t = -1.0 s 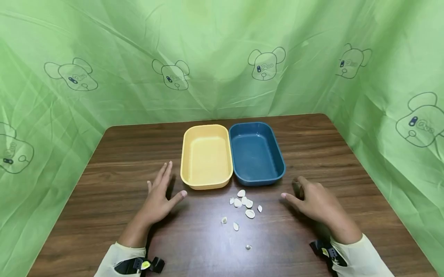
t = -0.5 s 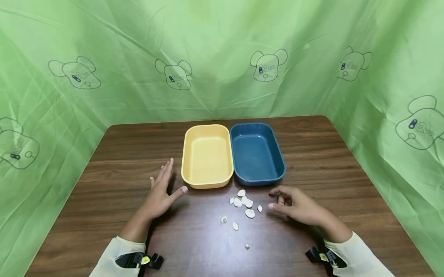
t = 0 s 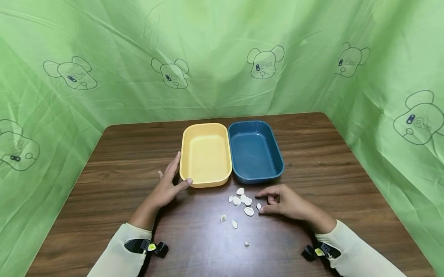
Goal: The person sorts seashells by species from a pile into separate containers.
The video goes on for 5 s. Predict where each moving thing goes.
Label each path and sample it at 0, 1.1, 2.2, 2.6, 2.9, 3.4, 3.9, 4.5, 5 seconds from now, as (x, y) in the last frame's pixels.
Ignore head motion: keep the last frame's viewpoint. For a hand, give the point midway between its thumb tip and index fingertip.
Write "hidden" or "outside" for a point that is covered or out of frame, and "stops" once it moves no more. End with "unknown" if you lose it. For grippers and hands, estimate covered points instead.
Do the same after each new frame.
small white seashell: (259, 206) (259, 205) (261, 197) (264, 173) (271, 178) stops
right hand: (257, 207) (256, 209) (258, 197) (259, 173) (259, 165) (254, 171) (249, 183) (237, 209) (233, 223)

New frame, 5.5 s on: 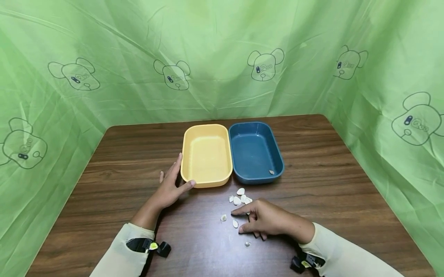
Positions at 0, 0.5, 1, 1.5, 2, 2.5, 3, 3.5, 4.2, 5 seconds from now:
white oval seashell: (235, 224) (235, 224) (235, 225) (236, 222) (236, 211) (243, 193) (263, 173) (269, 168) (253, 173) (253, 173)
right hand: (233, 226) (233, 229) (233, 229) (232, 227) (234, 215) (241, 197) (260, 176) (267, 169) (268, 165) (250, 192)

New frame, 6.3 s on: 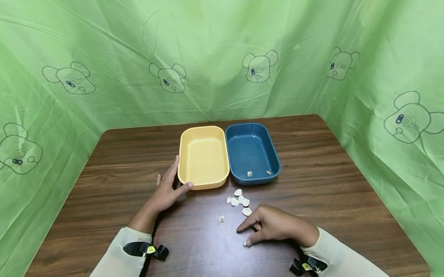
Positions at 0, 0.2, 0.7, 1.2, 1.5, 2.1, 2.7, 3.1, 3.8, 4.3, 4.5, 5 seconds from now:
tiny round seashell: (245, 245) (245, 245) (245, 245) (244, 242) (243, 240) (242, 237) (241, 235) (242, 234) (243, 228) (243, 219) (244, 215) (247, 203)
right hand: (241, 242) (241, 244) (240, 245) (240, 245) (241, 243) (241, 241) (240, 240) (241, 239) (244, 234) (243, 224) (243, 220) (247, 208)

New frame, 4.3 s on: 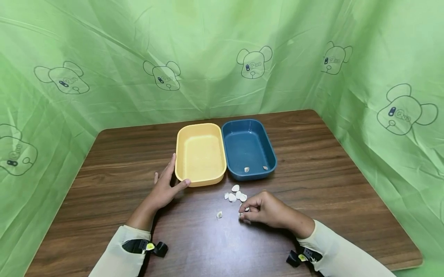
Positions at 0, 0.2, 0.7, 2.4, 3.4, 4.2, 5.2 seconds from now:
tiny round seashell: (240, 215) (241, 210) (244, 198) (258, 157) (237, 166) stops
right hand: (240, 219) (241, 216) (245, 203) (257, 155) (236, 180) (226, 195) (224, 199)

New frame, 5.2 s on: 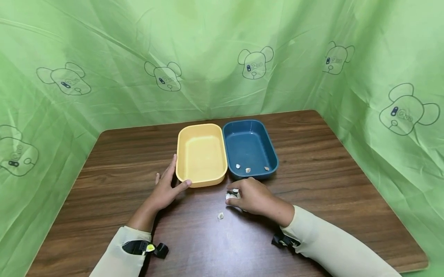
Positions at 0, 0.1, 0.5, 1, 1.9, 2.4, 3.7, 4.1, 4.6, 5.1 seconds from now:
small white seashell: (228, 196) (228, 196) (228, 197) (228, 197) (226, 199) (226, 198) (230, 190) (235, 179) (247, 167) (261, 160)
right hand: (225, 200) (226, 201) (225, 200) (225, 200) (225, 202) (225, 201) (229, 194) (234, 183) (246, 170) (260, 161)

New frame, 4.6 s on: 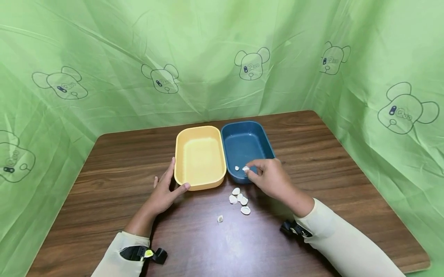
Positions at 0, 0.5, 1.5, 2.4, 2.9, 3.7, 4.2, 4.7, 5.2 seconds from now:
small white seashell: (246, 168) (259, 161) hidden hidden hidden hidden hidden hidden hidden
right hand: (244, 171) (258, 162) (255, 162) (231, 186) (221, 200) (213, 223) (215, 220) stops

